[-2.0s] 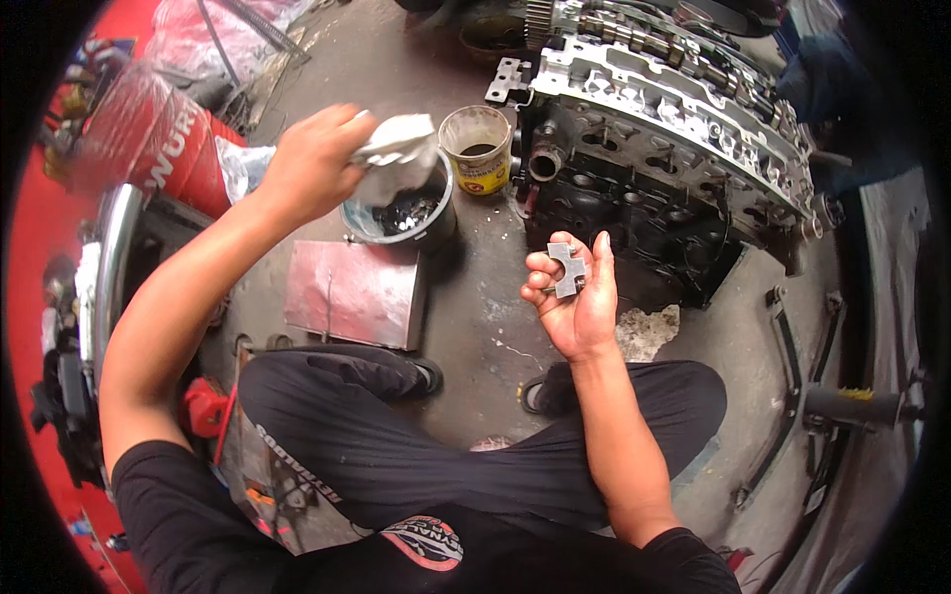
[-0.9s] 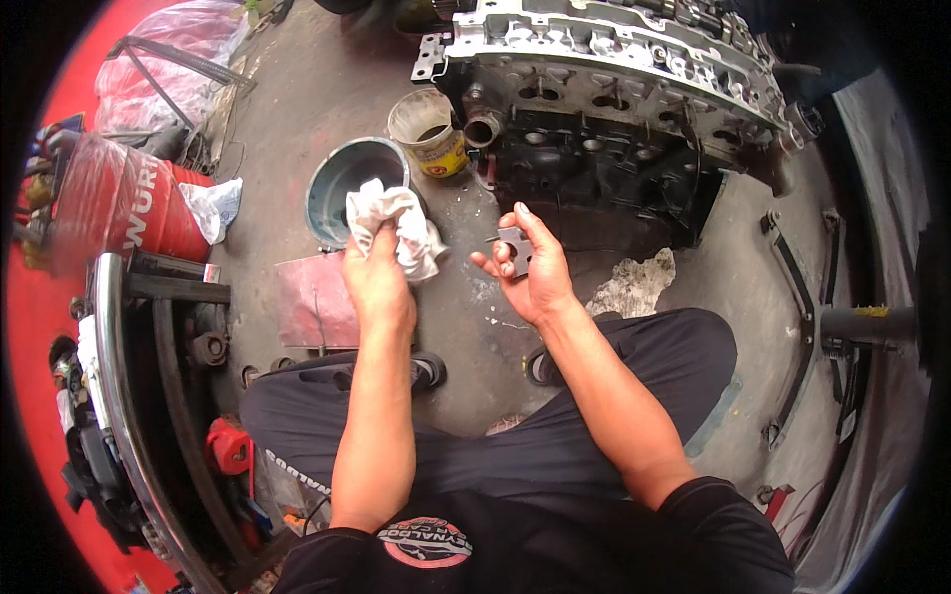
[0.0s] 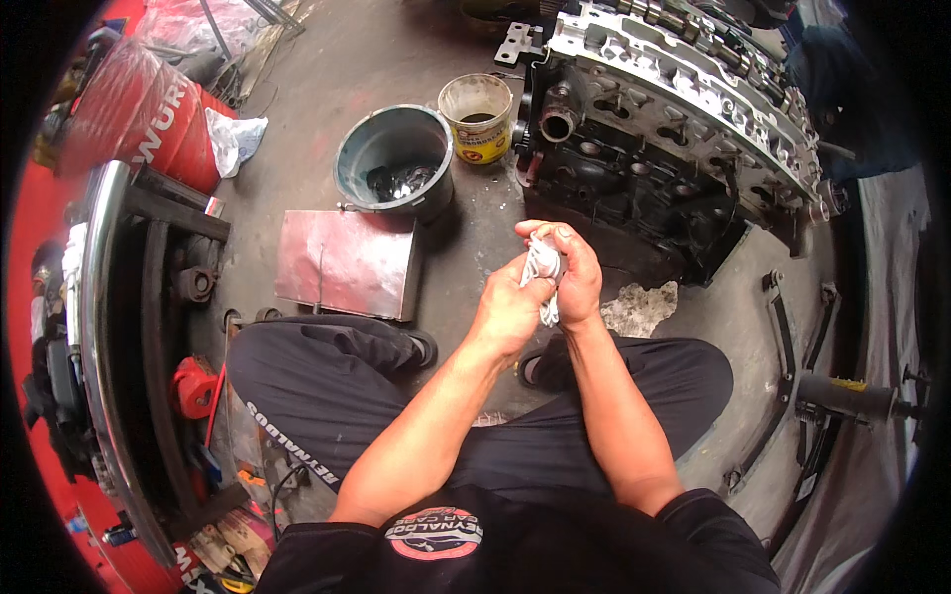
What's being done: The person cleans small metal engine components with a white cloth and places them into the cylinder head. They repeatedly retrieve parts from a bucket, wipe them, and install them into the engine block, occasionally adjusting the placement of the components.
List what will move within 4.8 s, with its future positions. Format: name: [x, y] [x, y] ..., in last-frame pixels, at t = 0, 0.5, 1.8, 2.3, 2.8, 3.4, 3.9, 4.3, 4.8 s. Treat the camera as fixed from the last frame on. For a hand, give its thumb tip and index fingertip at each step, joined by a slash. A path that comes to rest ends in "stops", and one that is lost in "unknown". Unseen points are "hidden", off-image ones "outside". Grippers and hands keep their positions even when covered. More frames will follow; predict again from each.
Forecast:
white cloth: [542, 272] [500, 277] [483, 262] [425, 276] [353, 262] stops
metal camshaft bearing cap: [572, 259] [581, 266] [536, 267] [499, 290] [515, 262] [473, 265] [481, 258] [500, 236] [519, 255]
left hand: [544, 292]/[552, 261] [491, 290]/[504, 271] [483, 263]/[491, 246] [393, 259]/[392, 265] [404, 154]/[390, 131] [486, 152]/[487, 155] [490, 124]/[492, 129] [463, 84]/[461, 49] [463, 302]/[515, 255]
right hand: [560, 234]/[533, 240] [600, 234]/[582, 244] [547, 234]/[516, 235] [501, 254]/[479, 270] [521, 233]/[490, 240] [473, 246]/[450, 256] [486, 235]/[466, 247] [516, 215]/[493, 221] [517, 224]/[494, 238]

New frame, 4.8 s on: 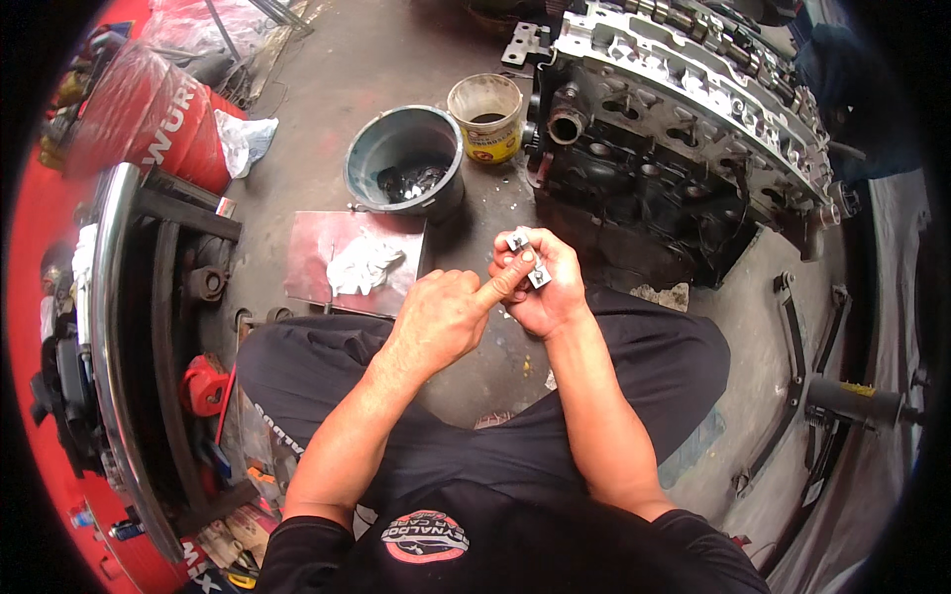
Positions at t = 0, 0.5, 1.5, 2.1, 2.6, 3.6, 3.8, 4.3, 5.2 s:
metal camshaft bearing cap: [528, 258] [512, 264] [515, 270] [508, 240] [516, 220] [644, 126] [629, 96] [602, 73] [636, 61]
left hand: [472, 304]/[523, 258] [495, 340]/[513, 267] [486, 347]/[490, 280] [467, 290]/[484, 246] [507, 236]/[526, 137] [666, 70]/[658, 24] [656, 37]/outside [598, 1]/outside [681, 11]/outside
right hand: [526, 226]/[502, 241] [505, 230]/[487, 247] [507, 235]/[487, 254] [513, 181]/[498, 203] [525, 135]/[542, 153] [688, 34]/[693, 29] [635, 6]/[668, 12] [643, 9]/outside [674, 45]/[656, 0]

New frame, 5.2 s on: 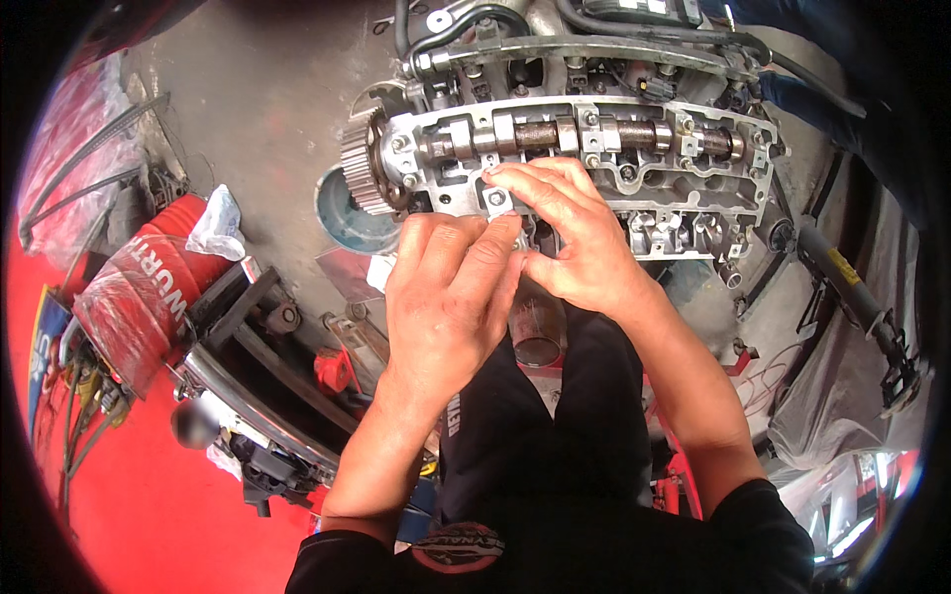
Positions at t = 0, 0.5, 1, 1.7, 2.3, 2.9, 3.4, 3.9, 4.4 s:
metal camshaft bearing cap: [502, 212] [456, 165] [466, 144] [468, 137] [474, 132] hidden hidden [486, 147] [486, 147]
left hand: [520, 262]/[508, 220] [466, 200]/[449, 178] [474, 175]/[457, 150] [477, 170]/[456, 149] [479, 166]/[453, 153] [463, 145]/[487, 127] [473, 134]/[476, 121] [502, 307]/[529, 281] [530, 275]/[545, 254]
right hand: [526, 252]/[495, 177] [526, 250]/[547, 194] [568, 222]/[567, 193] [566, 223]/[566, 196] [560, 225]/[561, 202] [573, 215]/[576, 195] [574, 212]/[579, 196] [578, 211]/[582, 188] [493, 166]/[525, 160]

